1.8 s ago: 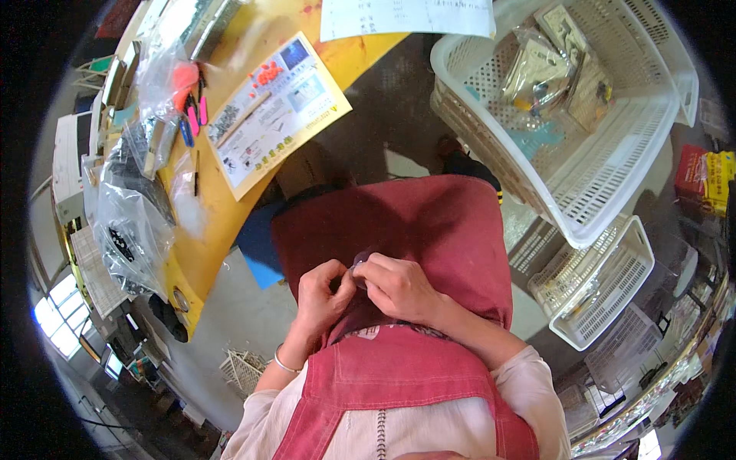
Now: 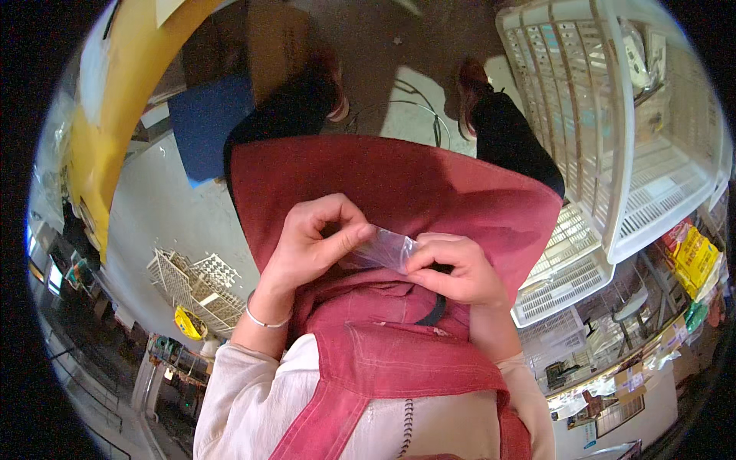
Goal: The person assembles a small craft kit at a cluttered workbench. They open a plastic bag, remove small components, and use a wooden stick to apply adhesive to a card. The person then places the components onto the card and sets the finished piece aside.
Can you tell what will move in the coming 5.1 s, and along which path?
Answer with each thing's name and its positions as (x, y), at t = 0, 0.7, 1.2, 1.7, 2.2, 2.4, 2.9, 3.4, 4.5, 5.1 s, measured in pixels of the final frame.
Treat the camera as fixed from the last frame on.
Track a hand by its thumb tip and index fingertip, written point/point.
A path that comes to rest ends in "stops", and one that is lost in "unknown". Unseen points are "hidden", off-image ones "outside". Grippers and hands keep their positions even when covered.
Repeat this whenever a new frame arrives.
small clear plastic bag: (386, 248) (585, 208) (549, 187) (540, 169) (531, 161) (532, 163) (546, 179) (565, 176) hidden hidden
large white plastic basket with packets: (609, 121) (609, 121) (609, 121) (609, 121) (609, 121) (609, 121) (609, 121) (609, 121) (666, 105) (678, 99)
left hand: (365, 233)/(357, 232) (286, 121)/(281, 117) (297, 168)/(285, 170) (300, 146)/(284, 148) (291, 137)/(274, 143) (294, 131)/(278, 139) (323, 118)/(306, 124) (329, 89)/(309, 97) (334, 59)/(320, 58) (337, 52)/(330, 41)
right hand: (410, 282)/(407, 276) (595, 261)/(591, 252) (548, 221)/(548, 215) (527, 197)/(530, 193) (520, 185)/(522, 182) (520, 187)/(522, 184) (532, 197)/(535, 194) (552, 189)/(556, 185) (658, 190)/(658, 188) (680, 156)/(680, 156)

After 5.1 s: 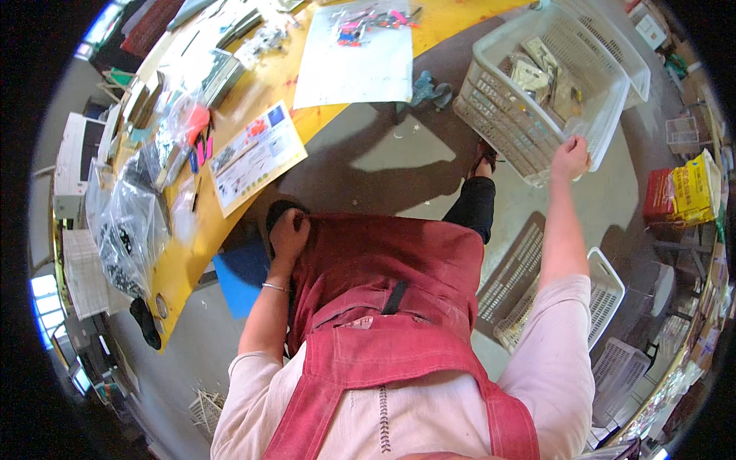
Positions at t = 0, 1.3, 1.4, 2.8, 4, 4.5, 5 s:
small clear plastic bag: hidden (455, 176) (455, 176) (447, 174) (446, 176) (468, 176) (476, 182)
left hand: (304, 221)/(299, 216) (373, 143)/(374, 131) (372, 143)/(373, 131) (372, 150)/(375, 142) (387, 157)/(383, 155) (394, 223)/(391, 222) (396, 221)/(396, 222)
right hand: (569, 137)/(571, 135) (462, 187)/(460, 187) (462, 187)/(460, 187) (453, 185)/(452, 183) (452, 185)/(450, 184) (469, 189)/(467, 188) (481, 190)/(480, 191)

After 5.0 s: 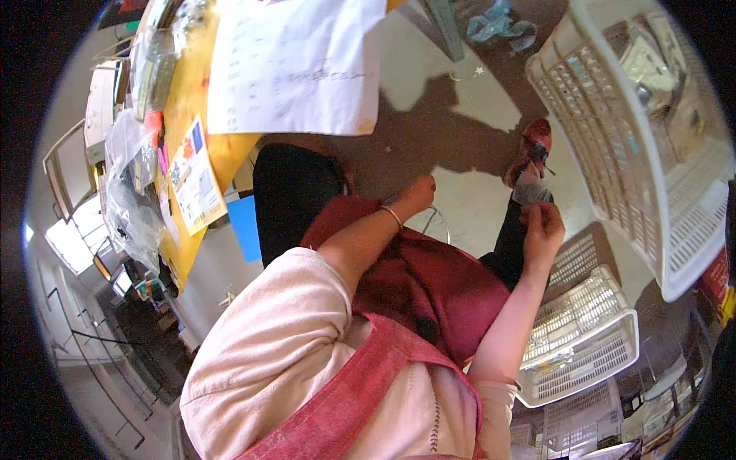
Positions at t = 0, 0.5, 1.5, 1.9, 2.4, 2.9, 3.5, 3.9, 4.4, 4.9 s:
small clear plastic bag: (530, 191) (485, 211) (301, 261) (248, 277) (225, 285) (229, 266) (217, 248) (227, 253) (229, 260) (225, 248)
yellow-bordered printed card: (193, 178) (193, 178) (193, 178) (193, 178) (193, 178) (193, 178) (203, 177) (211, 170) (201, 177) (205, 174)
thin wooden stick: hidden (193, 168) (193, 168) (193, 168) (193, 168) (200, 169) (200, 159) (217, 139) (200, 121) (212, 105)
left hand: (428, 189)/(429, 189) (424, 197)/(430, 188) (195, 165)/(191, 160) (224, 273)/(206, 253) (251, 289)/(224, 260) (237, 270)/(226, 252) (220, 250)/(202, 211) (233, 257)/(211, 213) (239, 263)/(215, 219) (232, 251)/(214, 209)
right hand: (532, 206)/(530, 205) (486, 236)/(488, 231) (316, 289)/(317, 284) (265, 303)/(266, 298) (226, 310)/(220, 301) (213, 166)/(211, 164) (224, 176)/(221, 168) (243, 163)/(244, 153) (225, 130)/(221, 130) (231, 100)/(226, 100)

